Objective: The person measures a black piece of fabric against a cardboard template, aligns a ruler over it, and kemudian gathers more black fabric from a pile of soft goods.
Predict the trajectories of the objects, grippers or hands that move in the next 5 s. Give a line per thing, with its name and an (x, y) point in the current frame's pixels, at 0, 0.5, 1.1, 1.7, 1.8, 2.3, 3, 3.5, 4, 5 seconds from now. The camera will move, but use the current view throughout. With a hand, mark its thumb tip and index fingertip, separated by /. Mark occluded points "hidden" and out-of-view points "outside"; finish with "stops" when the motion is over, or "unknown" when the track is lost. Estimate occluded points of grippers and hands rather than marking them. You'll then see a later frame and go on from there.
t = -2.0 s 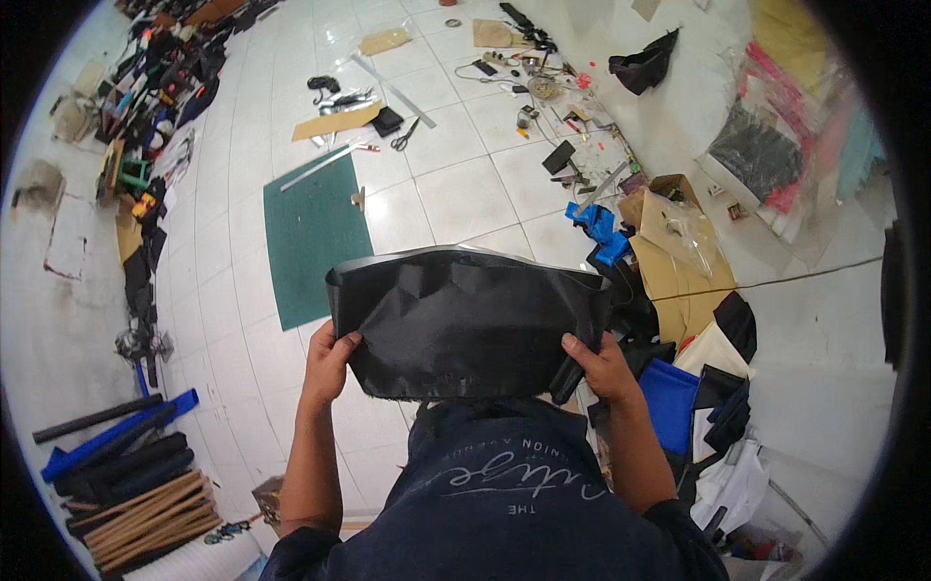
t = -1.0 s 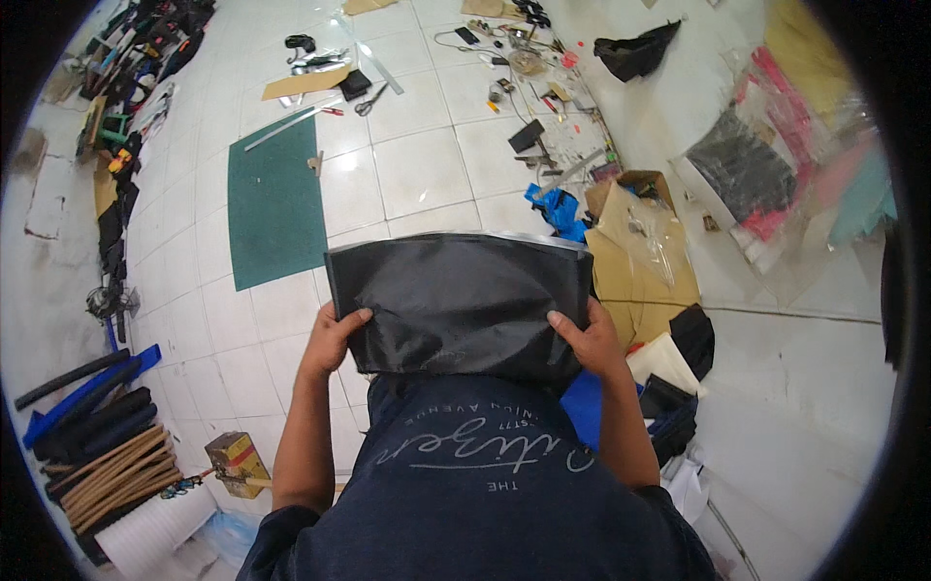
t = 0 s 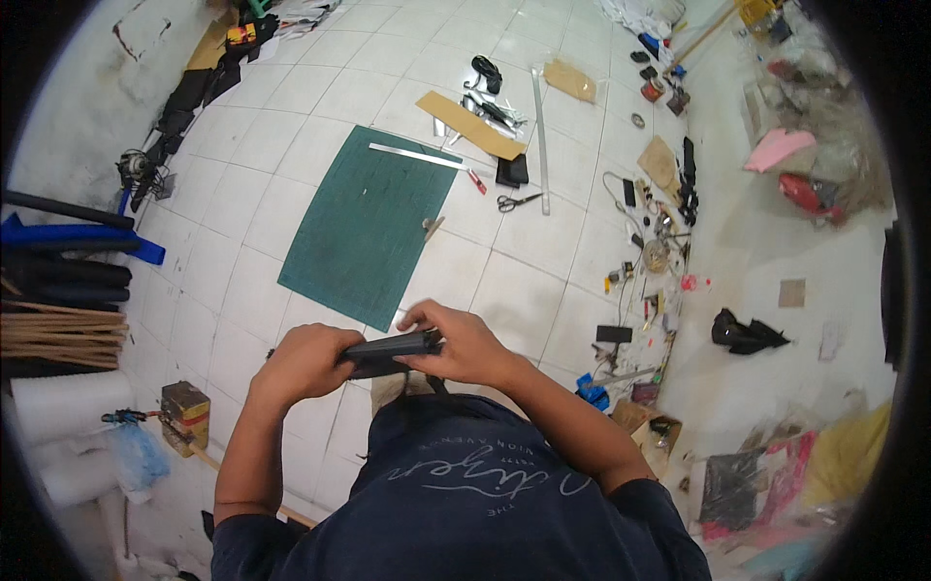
folded black fabric: (375, 353) (330, 189) (390, 161) (384, 224) (383, 223) (389, 216) (368, 214) stops
tan cardboard template: (471, 126) (471, 126) (471, 126) (471, 126) (471, 126) (478, 112) (452, 102) (411, 159) (379, 206) (394, 227)
left hand: (350, 364)/(357, 355) (296, 257)/(239, 253) (393, 206)/(392, 209) (372, 249)/(370, 252) (372, 248)/(370, 252) (378, 242)/(368, 246) (360, 225)/(349, 225) (389, 174)/(373, 160) (353, 191)/(347, 191) (387, 244)/(386, 246)
right hand: (408, 356)/(406, 327) (372, 203)/(362, 192) (383, 119)/(381, 124) (415, 155)/(420, 146) (438, 138)/(445, 128) (503, 144)/(500, 128) (465, 81)/(463, 76) (397, 133)/(393, 131) (388, 183)/(371, 182) (393, 185)/(393, 181)

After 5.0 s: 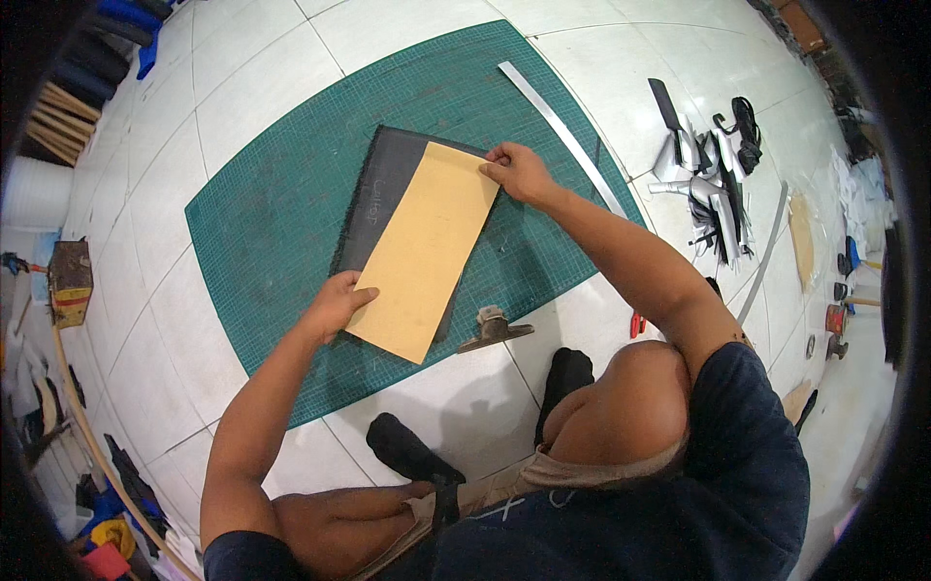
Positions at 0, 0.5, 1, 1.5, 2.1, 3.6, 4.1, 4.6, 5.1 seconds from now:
tan cardboard template: (425, 250) (428, 232) (428, 233) (425, 235) (426, 232) (405, 230) (390, 212) (377, 171) (343, 228)
left hand: (376, 288)/(376, 285) (380, 282)/(369, 278) (379, 284)/(370, 284) (376, 279)/(371, 287) (376, 286)/(376, 283) (350, 288)/(346, 270) (337, 270)/(312, 229) (340, 163)/(335, 131) (325, 171)/(335, 125)
right hand: (483, 169)/(491, 162) (477, 150)/(483, 145) (476, 150)/(482, 143) (473, 150)/(479, 144) (471, 165)/(483, 143) (464, 174)/(473, 144) (444, 184)/(446, 163) (438, 148)/(448, 87) (401, 217)/(390, 93)

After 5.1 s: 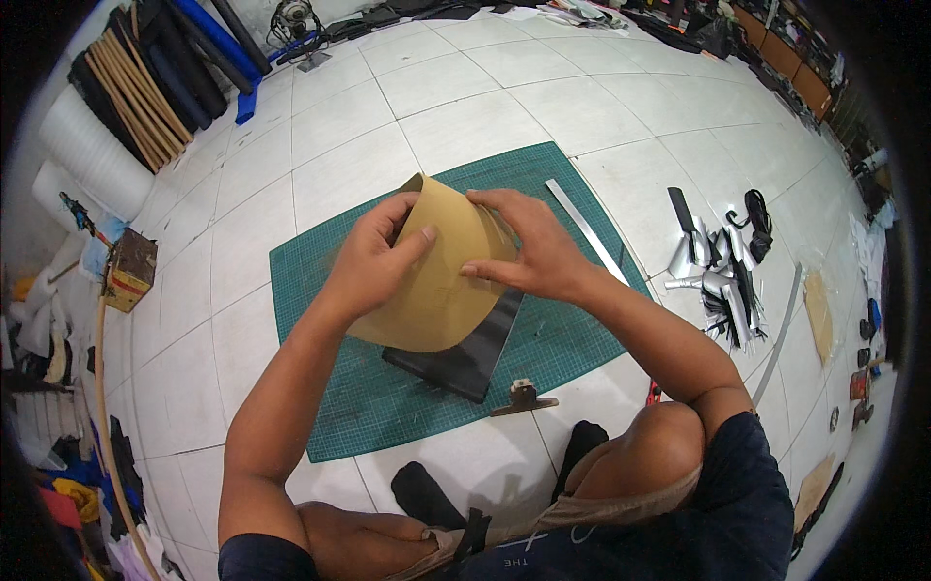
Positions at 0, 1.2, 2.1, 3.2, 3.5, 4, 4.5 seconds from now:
tan cardboard template: (433, 273) (433, 229) (459, 285) (481, 315) stops
left hand: (432, 233)/(438, 208) (359, 223)/(370, 202) (424, 311)/(421, 300) (430, 359)/(421, 351) (433, 357)/(425, 350) (440, 369)/(439, 348) (441, 379)/(449, 358)
right hand: (471, 273)/(474, 194) (446, 257)/(445, 225) (493, 222)/(508, 199) (517, 256)/(520, 250) stops

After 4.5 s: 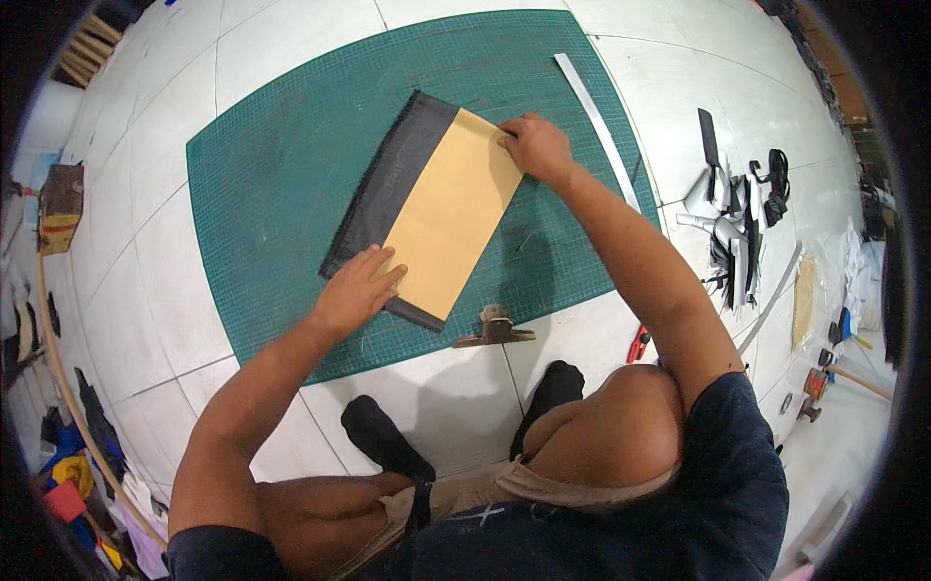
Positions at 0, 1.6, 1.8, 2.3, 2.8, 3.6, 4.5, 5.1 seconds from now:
flat metal ruler: (618, 167) (618, 167) (618, 167) (618, 167) (618, 167) (618, 167) (631, 198) (663, 207)
left hand: (392, 295)/(403, 268) (397, 317)/(421, 301) (397, 319)/(420, 298) (398, 304)/(421, 286) (409, 277)/(439, 243) (405, 284)/(433, 237) (398, 274)/(436, 231) (387, 269)/(436, 229)
right hand: (506, 140)/(501, 127) (504, 139)/(488, 123) (503, 138)/(488, 122) (498, 135)/(485, 120) (497, 135)/(482, 118) (495, 137)/(488, 126) (622, 197)/(640, 200) (670, 264)/(672, 248)

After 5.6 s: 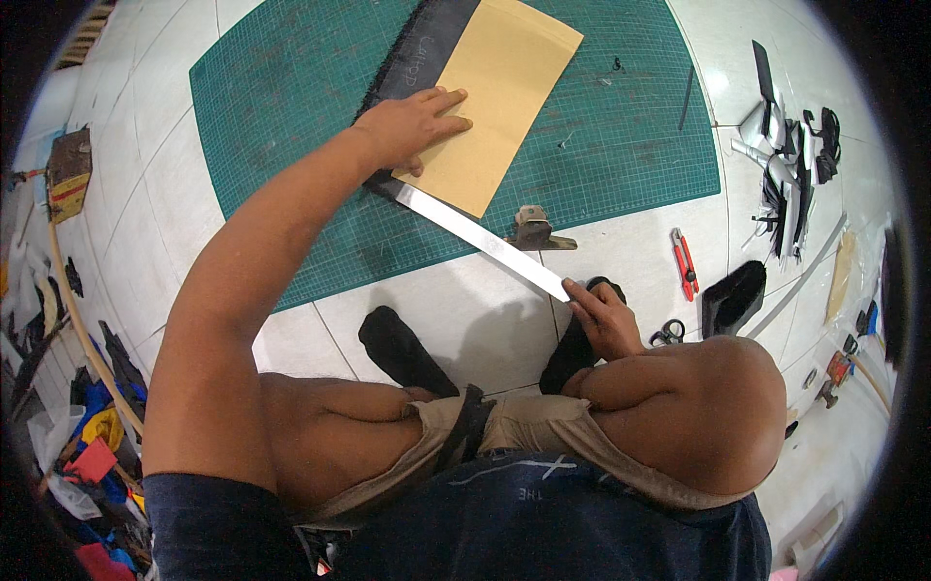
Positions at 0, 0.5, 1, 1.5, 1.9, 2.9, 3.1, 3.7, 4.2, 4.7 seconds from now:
folded black fabric: (419, 55) (419, 55) (419, 55) (419, 55) (419, 55) (419, 55) (445, 73) (513, 86) (507, 94) (514, 102)
tan cardboard template: (492, 102) (492, 102) (492, 102) (492, 102) (492, 102) (476, 102) (480, 100) (601, 89) (645, 109) (645, 109)
flat metal ruler: (502, 253) (509, 251) (510, 250) (523, 250) (716, 157) (742, 207) stops
left hand: (411, 164)/(467, 122) (411, 160)/(468, 121) (410, 163)/(467, 121) (410, 163)/(463, 123) (406, 168)/(458, 124) (441, 28)/outside (452, 19)/outside (494, 22)/(511, 4) (499, 28)/(507, 19) (453, 18)/(463, 16)
right hand: (579, 310)/(569, 283) (581, 305)/(573, 276) (578, 303)/(571, 274) (600, 307)/(596, 281) (696, 207)/(716, 184) (549, 37)/(562, 29) (591, 48)/(596, 47) (686, 84)/(688, 82) (683, 89)/(703, 78) (533, 118)/(541, 85)

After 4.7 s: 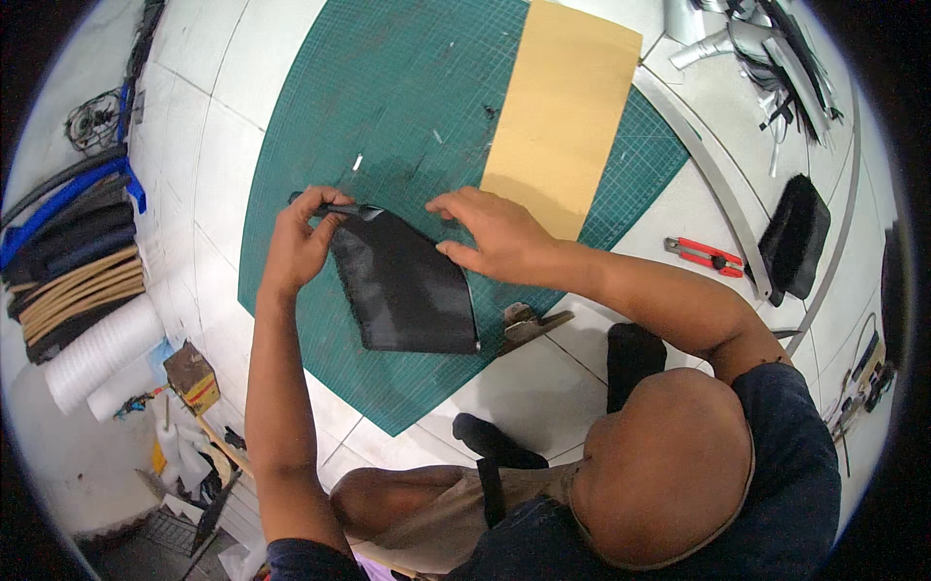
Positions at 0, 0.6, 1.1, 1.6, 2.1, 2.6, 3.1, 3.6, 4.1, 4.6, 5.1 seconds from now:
folded black fabric: (403, 283) (319, 367) (261, 462) (286, 444) (356, 330) (350, 340) (355, 349) (367, 330) stops
left hand: (336, 216)/(341, 206) (236, 373)/(234, 362) (216, 441)/(209, 435) (238, 390)/(238, 381) (309, 253)/(306, 244) (307, 244)/(293, 230) (334, 341)/(326, 331) (375, 367)/(375, 363) (380, 369)/(374, 362) (388, 367)/(382, 359) (395, 371)/(388, 364)
right hand: (449, 249)/(437, 209) (423, 311)/(422, 297) (352, 376)/(353, 359) (362, 387)/(379, 364) (434, 323)/(462, 307) (447, 335)/(468, 306) (439, 315)/(461, 295) (437, 320)/(454, 306) (438, 322)/(453, 308) (439, 319)/(455, 305) (438, 317)/(458, 302)

